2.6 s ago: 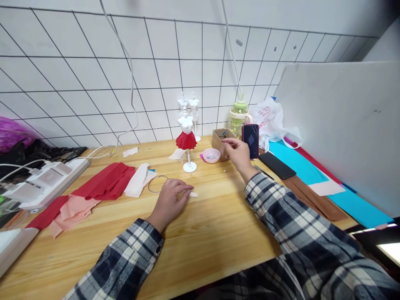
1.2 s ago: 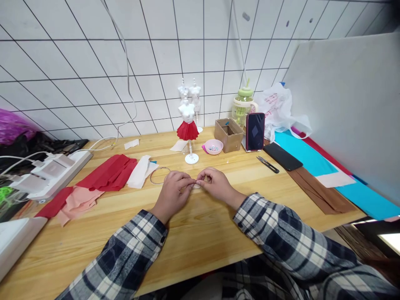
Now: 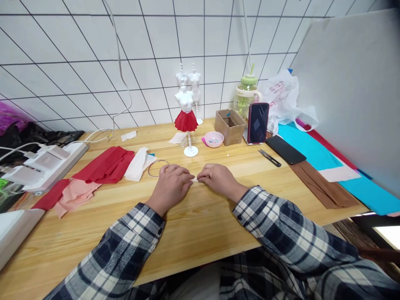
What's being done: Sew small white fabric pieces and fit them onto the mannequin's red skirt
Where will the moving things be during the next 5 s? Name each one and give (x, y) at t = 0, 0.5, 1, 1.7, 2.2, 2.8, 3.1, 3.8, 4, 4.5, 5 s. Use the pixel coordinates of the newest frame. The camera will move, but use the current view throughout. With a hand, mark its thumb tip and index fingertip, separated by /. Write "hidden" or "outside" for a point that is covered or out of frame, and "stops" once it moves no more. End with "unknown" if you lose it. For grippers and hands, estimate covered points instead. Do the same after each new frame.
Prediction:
left hand: (191, 181)/(194, 180) (192, 180)/(195, 183) (192, 182)/(197, 184) (190, 182)/(196, 184) (192, 181)/(196, 177) (192, 180)/(189, 178) (192, 181)/(194, 173) (185, 170)/(186, 169) (192, 176)/(189, 179) (195, 184)/(190, 182) (191, 183)/(189, 185)
right hand: (200, 179)/(197, 181) (201, 179)/(198, 182) (200, 180)/(196, 182) (201, 179)/(197, 181) (207, 176)/(197, 167) (199, 178)/(198, 178) (199, 177)/(199, 178) (200, 181)/(197, 180) (200, 185)/(196, 180) (199, 182)/(198, 180) (200, 180)/(199, 181)

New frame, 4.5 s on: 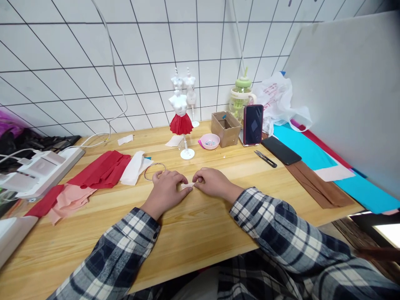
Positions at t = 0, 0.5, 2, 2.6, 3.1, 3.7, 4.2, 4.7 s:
small pleated white fabric piece: (189, 185) (191, 185) (189, 175) (189, 180) (187, 175) (188, 176) (188, 177) (195, 177)
left hand: (191, 187)/(186, 185) (187, 186)/(185, 188) (183, 180)/(184, 179) (185, 181)/(189, 179) (183, 178)/(184, 173) (184, 178)/(186, 176) (181, 178)/(184, 173) (190, 138)/(188, 140)
right hand: (195, 184)/(194, 183) (196, 183)/(195, 184) (192, 179)/(191, 175) (190, 180)/(192, 181) (192, 176)/(191, 175) (191, 177)/(192, 174) (194, 176)/(193, 175) (198, 174)/(197, 174)

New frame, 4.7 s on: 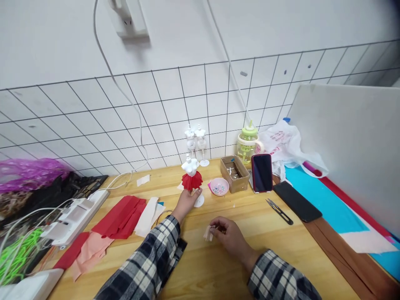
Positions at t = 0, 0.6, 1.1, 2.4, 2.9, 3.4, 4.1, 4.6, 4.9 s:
small white mannequin with red skirt: (192, 179) (193, 203) (196, 213) hidden (200, 219) (203, 221) (204, 221) (187, 212) (184, 217)
small pleated white fabric piece: (208, 233) (199, 212) (205, 217) (207, 222) (206, 221) (205, 222) (205, 221) (195, 210) (194, 210)
left hand: (203, 188)/(201, 186) (199, 220)/(200, 224) (200, 229)/(203, 232) unknown
right hand: (211, 230)/(210, 228) (199, 204)/(200, 202) (205, 208)/(209, 209) (204, 211)/(213, 216) (209, 212)/(212, 213) (211, 212)/(214, 212) (209, 210)/(222, 204) (203, 223)/(201, 221) (199, 230)/(196, 221)

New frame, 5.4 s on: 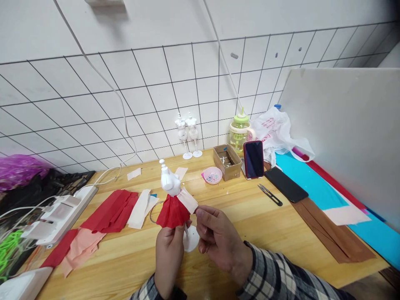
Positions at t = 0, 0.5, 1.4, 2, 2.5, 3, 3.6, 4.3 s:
small white mannequin with red skirt: (174, 208) (169, 206) (183, 216) (192, 216) (194, 217) (189, 206) (191, 206) (175, 174)
small pleated white fabric piece: (188, 201) (172, 211) (188, 222) (195, 222) (192, 220) (185, 204) (188, 206) (169, 175)
left hand: (188, 219)/(189, 225) (184, 219)/(190, 226) (188, 228)/(192, 240) (194, 230)/(196, 247) (193, 234)/(196, 254) (191, 225)/(193, 247) (191, 223)/(194, 239) (179, 186)/(183, 190)
right hand: (196, 213)/(196, 221) (195, 222)/(193, 234) (192, 210)/(199, 211) (196, 213)/(213, 208) (200, 215)/(219, 206) (205, 205)/(208, 198) (195, 230)/(186, 213) (211, 202)/(207, 191)

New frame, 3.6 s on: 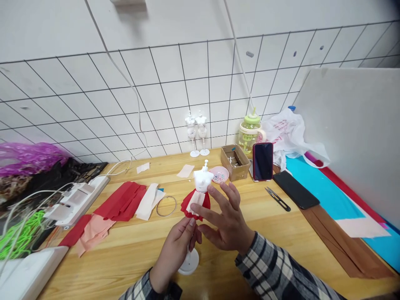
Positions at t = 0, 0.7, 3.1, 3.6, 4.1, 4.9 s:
small white mannequin with red skirt: (198, 203) (183, 170) (200, 174) (199, 174) (200, 174) (203, 176)
small pleated white fabric piece: (196, 202) (177, 171) (206, 175) (205, 175) (206, 176) (207, 178)
left hand: (198, 219)/(199, 235) (187, 182)/(190, 186) (207, 185)/(207, 188) (204, 183)/(207, 191) stops
right hand: (202, 226)/(194, 208) (217, 201)/(214, 189) (205, 186)/(206, 188) (212, 183)/(212, 183) (211, 173)/(211, 170) (212, 175)/(214, 177)

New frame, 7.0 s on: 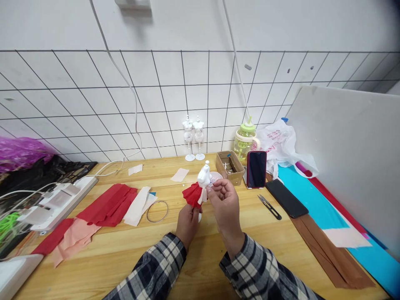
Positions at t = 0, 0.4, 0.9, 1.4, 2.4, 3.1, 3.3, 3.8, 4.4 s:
small pleated white fabric piece: (203, 195) (205, 194) (206, 189) (211, 188) hidden hidden hidden hidden (192, 194)
left hand: (198, 204)/(200, 214) (201, 205)/(202, 215) (204, 212)/(205, 216) (203, 211)/(204, 216) (206, 211)/(207, 217) (205, 212)/(206, 220) (205, 213)/(207, 220) (206, 214)/(206, 220) (201, 206)/(206, 211)
right hand: (208, 187)/(214, 186) (211, 185)/(217, 183) (206, 193)/(205, 191) (212, 199)/(212, 192) (217, 192)/(214, 191) (217, 191)/(214, 189) (219, 191)/(216, 192) (217, 192)/(212, 190) (221, 201)/(215, 190)

